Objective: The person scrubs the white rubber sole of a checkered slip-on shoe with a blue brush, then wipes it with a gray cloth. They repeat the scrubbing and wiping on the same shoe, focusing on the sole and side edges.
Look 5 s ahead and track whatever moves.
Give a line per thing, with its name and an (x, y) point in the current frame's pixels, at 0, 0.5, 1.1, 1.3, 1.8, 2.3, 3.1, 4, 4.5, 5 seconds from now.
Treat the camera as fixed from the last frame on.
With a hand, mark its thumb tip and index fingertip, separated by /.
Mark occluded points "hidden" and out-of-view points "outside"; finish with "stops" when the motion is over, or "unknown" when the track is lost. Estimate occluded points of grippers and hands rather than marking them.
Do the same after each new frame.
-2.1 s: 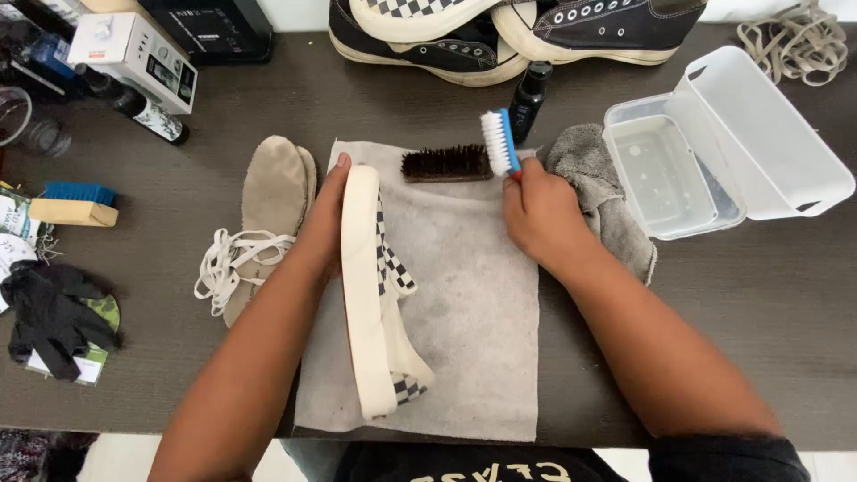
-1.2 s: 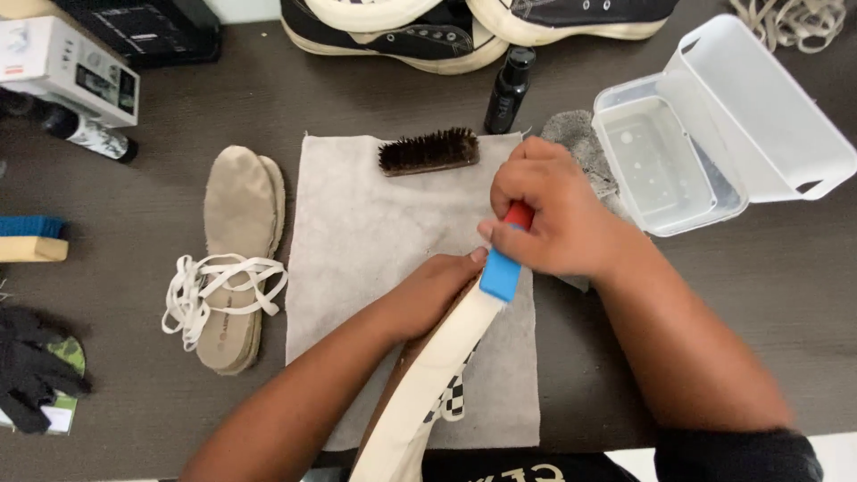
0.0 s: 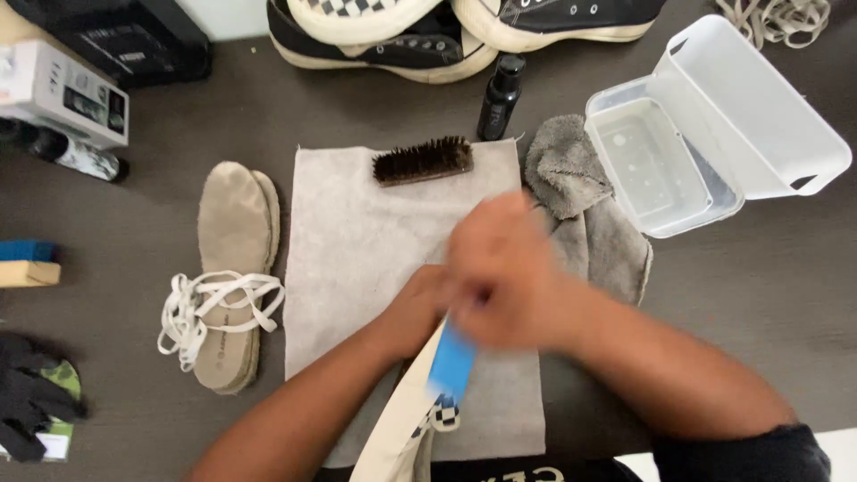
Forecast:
checkered slip-on shoe: (406, 408) (402, 410) (413, 389) (403, 403) (407, 397) (418, 399) (413, 405) (414, 401) (414, 406) (412, 414)
blue brush with red handle: (463, 332) (451, 359) (496, 276) (462, 370) (505, 268) (495, 272) (483, 266) (495, 247) (490, 279) (484, 362)
left hand: (461, 274)/(457, 307) (452, 260)/(456, 307) (452, 261)/(474, 292) (466, 260)/(481, 294) (454, 262)/(478, 300) (464, 266)/(470, 314) (457, 283)/(455, 319) (458, 283)/(451, 317) (471, 286)/(476, 327) (463, 278)/(469, 321)
right hand: (449, 281)/(470, 297) (431, 322)/(447, 332) (494, 230)/(502, 246) (454, 328)/(473, 329) (505, 238)/(514, 241) (480, 227)/(497, 248) (469, 245)/(483, 252) (490, 215)/(511, 227) (475, 239)/(499, 251) (444, 314)/(475, 316)

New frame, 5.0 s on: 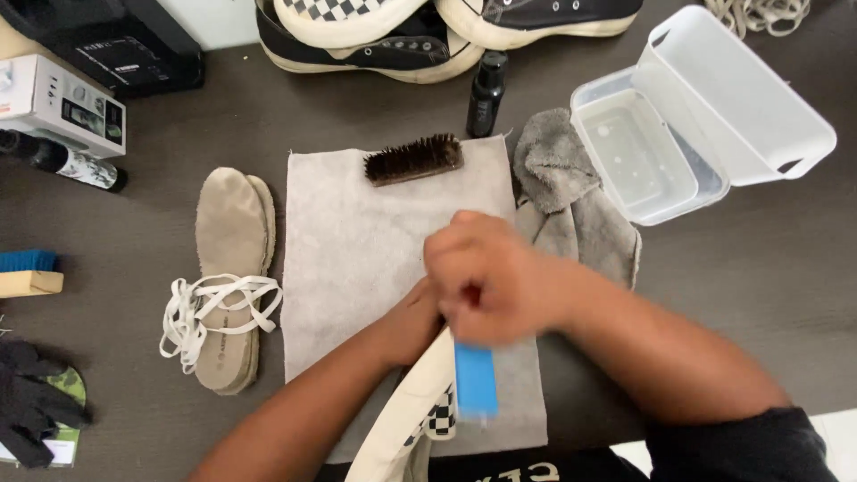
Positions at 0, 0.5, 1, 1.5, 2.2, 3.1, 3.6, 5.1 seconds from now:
blue brush with red handle: (473, 351) (483, 242) (480, 262) (453, 337) (454, 328) (468, 284) (481, 178) (429, 257)
gray fluffy cloth: (576, 201) (576, 201) (576, 201) (576, 201) (576, 201) (576, 201) (576, 201) (393, 336)
left hand: (456, 275)/(463, 316) (458, 286)/(455, 331) (455, 297)/(456, 331) (448, 298)/(440, 331) (445, 292)/(436, 319) (449, 272)/(448, 317) (445, 271)/(459, 305) (436, 279)/(442, 281)
right hand: (434, 306)/(464, 307) (476, 209)/(497, 214) (470, 224)/(490, 235) (441, 283)/(472, 290) (448, 277)/(475, 282) (466, 243)/(491, 252) (497, 189)/(486, 197) (385, 376)/(379, 255)

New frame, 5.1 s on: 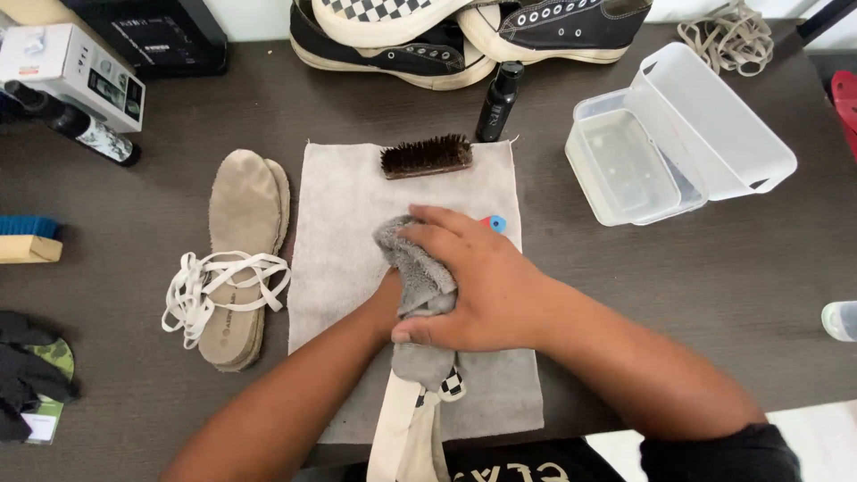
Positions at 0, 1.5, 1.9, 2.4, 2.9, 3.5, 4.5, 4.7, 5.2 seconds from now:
checkered slip-on shoe: (412, 399) (416, 384) (406, 400) (429, 311) (416, 393) (423, 326) (420, 381) (421, 379) (430, 359)
gray fluffy cloth: (423, 292) (516, 232) (411, 301) (400, 390) (438, 274) (390, 405) (544, 198) (531, 217) (554, 194)
left hand: (439, 269)/(443, 273) (443, 277)/(436, 286) (440, 269)/(438, 283) (433, 242)/(438, 268) (446, 279)/(443, 281) (433, 238)/(445, 276) (430, 245)/(442, 273) (435, 248)/(461, 273) (403, 228)/(427, 239)
right hand: (403, 341)/(403, 228) (562, 239)/(551, 184) (402, 334)/(410, 303) (438, 477)/(401, 459) (453, 281)/(431, 260) outside (563, 186)/(572, 149) (517, 205)/(530, 162) (490, 349)/(485, 321)

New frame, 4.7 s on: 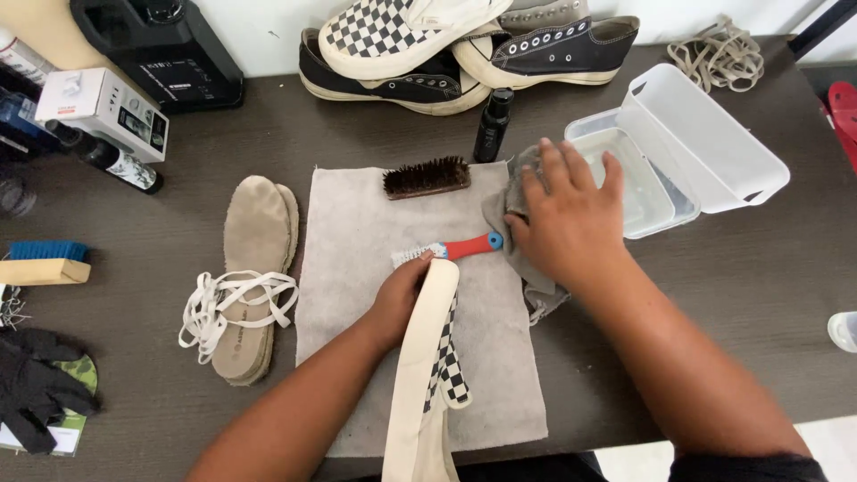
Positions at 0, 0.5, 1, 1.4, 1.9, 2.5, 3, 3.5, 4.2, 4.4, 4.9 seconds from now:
checkered slip-on shoe: (423, 386) (433, 367) (401, 293) (426, 283) (494, 291) (502, 349) (463, 285) (413, 254) (363, 240) (355, 240) (367, 239)
blue brush with red handle: (447, 249) (447, 249) (447, 249) (447, 249) (447, 249) (447, 249) (447, 249) (447, 249) (449, 255) (475, 249) (680, 199)
gray fluffy cloth: (528, 228) (551, 210) stops
left hand: (435, 259)/(461, 282) (405, 240)/(429, 252) (269, 220)/(330, 224) (264, 251)/(330, 243) (374, 320)/(418, 306) (485, 364)/(515, 352) (457, 298)/(490, 271) (405, 260)/(440, 249) (358, 230)/(403, 232) (345, 226)/(396, 232) (356, 229)/(391, 234)
right hand: (512, 217)/(523, 175) (486, 353)/(481, 326) (492, 425)/(509, 311) (524, 322)/(550, 253) (596, 264)/(618, 220) (584, 300)/(601, 255) (558, 283)/(572, 244) (508, 278)/(508, 249) (455, 267)/(448, 241) (485, 267)/(484, 238) (700, 219)/(698, 209)

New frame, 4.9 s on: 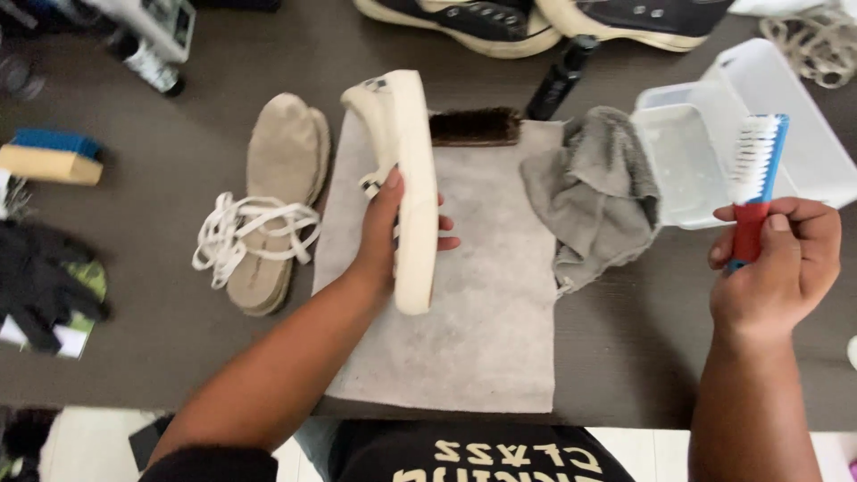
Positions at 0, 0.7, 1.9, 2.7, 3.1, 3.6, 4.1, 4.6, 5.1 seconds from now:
checkered slip-on shoe: (406, 187) (439, 214) (443, 204) stops
blue brush with red handle: (754, 198) (830, 162) (776, 130) (720, 150) (718, 150) (715, 153) (720, 150) (797, 119) (779, 161)
left hand: (398, 175)/(430, 187) (421, 192)/(472, 201) (420, 180)/(470, 191) stops
right hand: (770, 224)/(772, 212) (808, 181)/(810, 187) (748, 153)/(748, 156) (698, 169)/(710, 174) (699, 168)/(708, 175) (699, 167)/(706, 178) (702, 167)/(712, 175) (762, 153)/(773, 142) (742, 187)/(764, 175)

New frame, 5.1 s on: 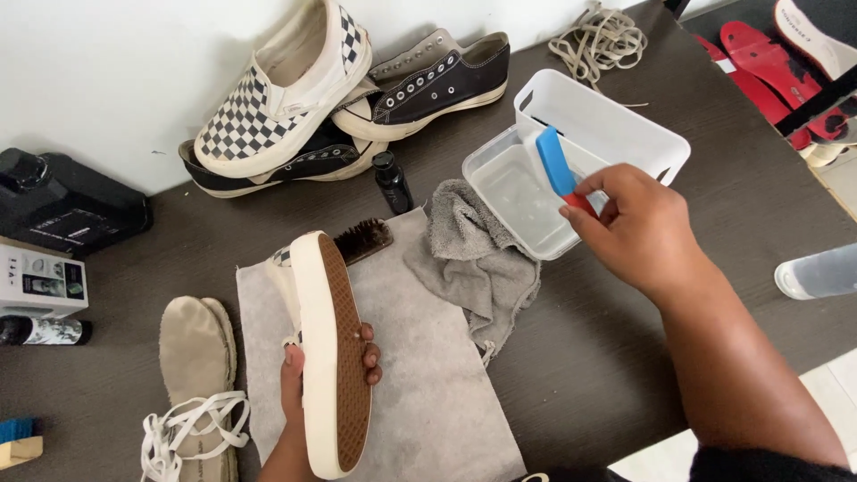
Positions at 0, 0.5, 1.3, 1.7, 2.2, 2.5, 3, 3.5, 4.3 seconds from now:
right hand: (570, 211)/(581, 195) (569, 224)/(585, 212) (571, 224)/(593, 173) (573, 225)/(632, 151) (572, 227)/(660, 152) (572, 227)/(649, 148) (571, 227)/(653, 151) (571, 223)/(600, 222) (571, 224)/(597, 210)

